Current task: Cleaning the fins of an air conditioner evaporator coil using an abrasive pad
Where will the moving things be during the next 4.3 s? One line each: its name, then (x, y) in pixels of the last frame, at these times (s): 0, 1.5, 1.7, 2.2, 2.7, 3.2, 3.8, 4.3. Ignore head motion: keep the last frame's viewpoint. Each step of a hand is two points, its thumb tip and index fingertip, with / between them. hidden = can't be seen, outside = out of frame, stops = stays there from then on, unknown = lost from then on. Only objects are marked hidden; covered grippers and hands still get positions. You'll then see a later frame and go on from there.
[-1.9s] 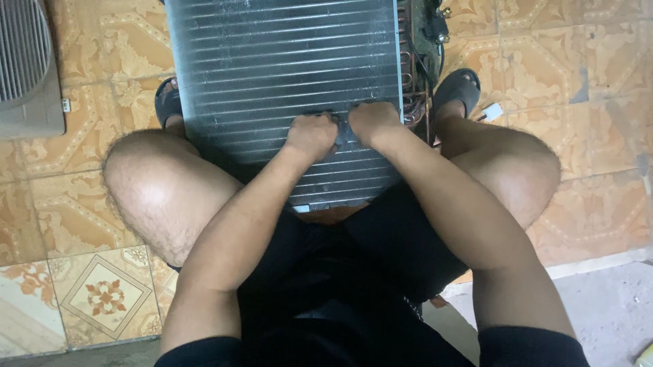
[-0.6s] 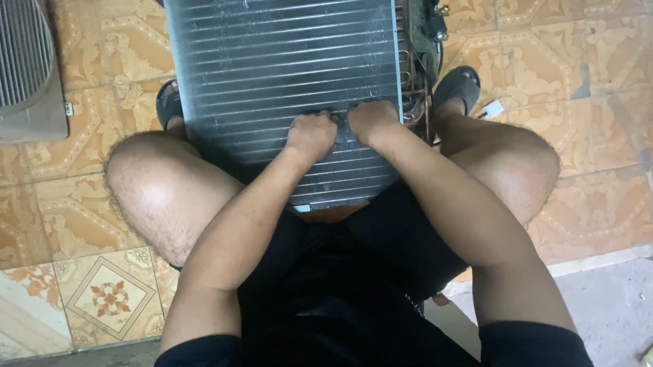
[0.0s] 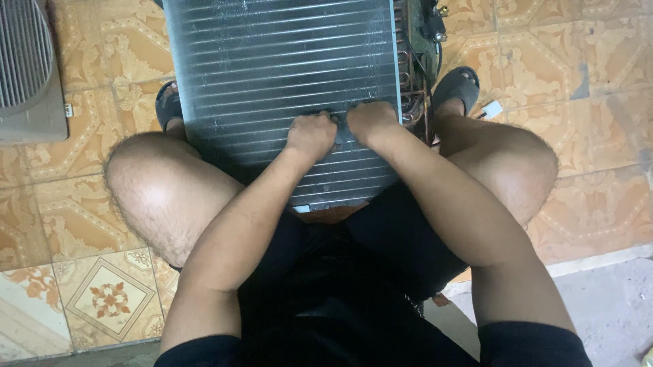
left hand: (327, 136)/(321, 134) (331, 127)/(324, 118) (331, 127)/(324, 121) (330, 120)/(323, 119) (324, 124)/(319, 125) (321, 124)/(323, 120) (322, 135)/(327, 117) (326, 131)/(324, 130)
right hand: (365, 128)/(363, 129) (368, 108)/(369, 110) (366, 107)/(368, 109) (366, 110)/(368, 112) (368, 113)/(369, 112) (366, 111)/(364, 114) (363, 119)/(366, 121) (367, 124)/(371, 127)

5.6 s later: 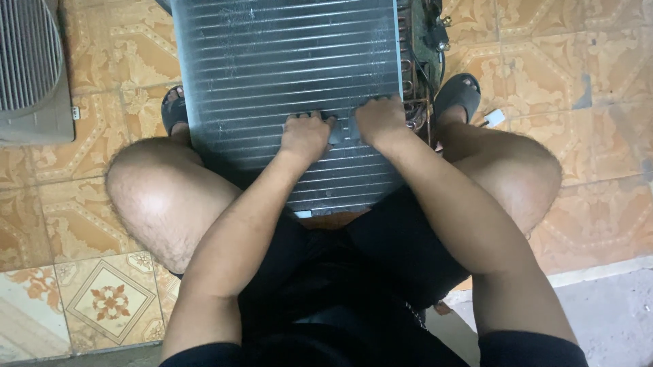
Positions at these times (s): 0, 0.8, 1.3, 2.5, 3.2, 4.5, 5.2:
left hand: (325, 145)/(327, 126) (331, 151)/(328, 134) (329, 147)/(325, 141) (328, 144)/(323, 140) (325, 140)/(324, 145) (328, 137)/(328, 141) (328, 153)/(328, 136)

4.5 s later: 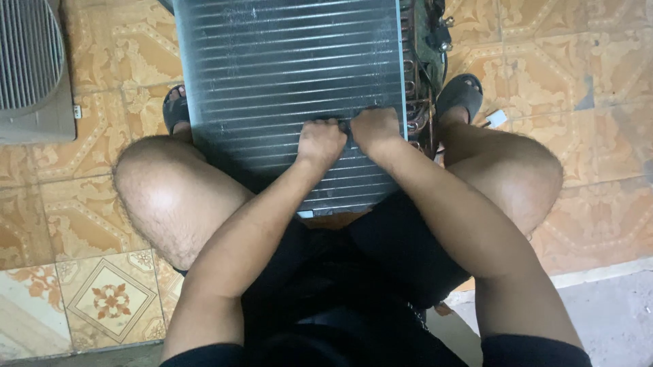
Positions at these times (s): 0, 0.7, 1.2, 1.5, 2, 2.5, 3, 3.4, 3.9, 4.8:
left hand: (330, 139)/(329, 143) (330, 154)/(329, 138) (332, 155)/(328, 144) (333, 147)/(326, 142) (330, 146)/(328, 131) (333, 150)/(327, 132) (332, 143)/(325, 130) (332, 133)/(326, 132) (333, 140)/(325, 129) (330, 139)/(324, 132)
right hand: (369, 130)/(371, 141) (367, 138)/(374, 140) (368, 142)/(372, 139) (369, 136)/(371, 137) (368, 138)/(370, 132) (369, 135)/(370, 136) (368, 133)/(374, 134) (368, 135)/(371, 133) (372, 124)/(375, 123) (374, 125)/(375, 123)

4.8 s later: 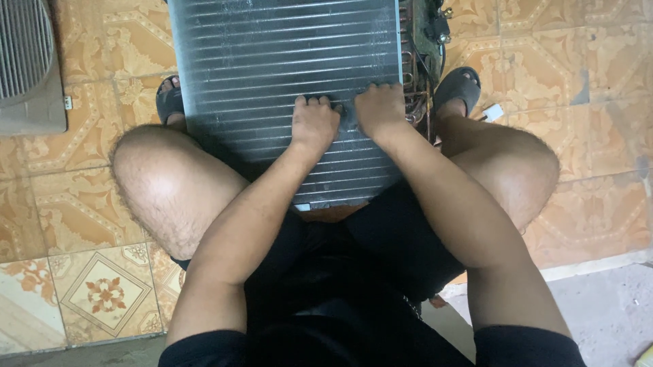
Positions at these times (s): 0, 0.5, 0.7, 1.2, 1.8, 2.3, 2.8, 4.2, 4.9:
left hand: (328, 128)/(322, 121) (330, 127)/(325, 116) (332, 130)/(327, 116) (326, 118)/(326, 106) (322, 116)/(327, 107) (322, 111)/(335, 100) (322, 110)/(334, 103) (320, 111)/(330, 105) (323, 118)/(326, 120)
right hand: (373, 112)/(374, 110) (369, 106)/(371, 105) (366, 109)/(368, 110) (375, 104)/(376, 104) (371, 102)/(366, 100) (365, 97)/(358, 94) (367, 100)/(360, 95) (361, 105)/(360, 97) (363, 99)/(363, 100)

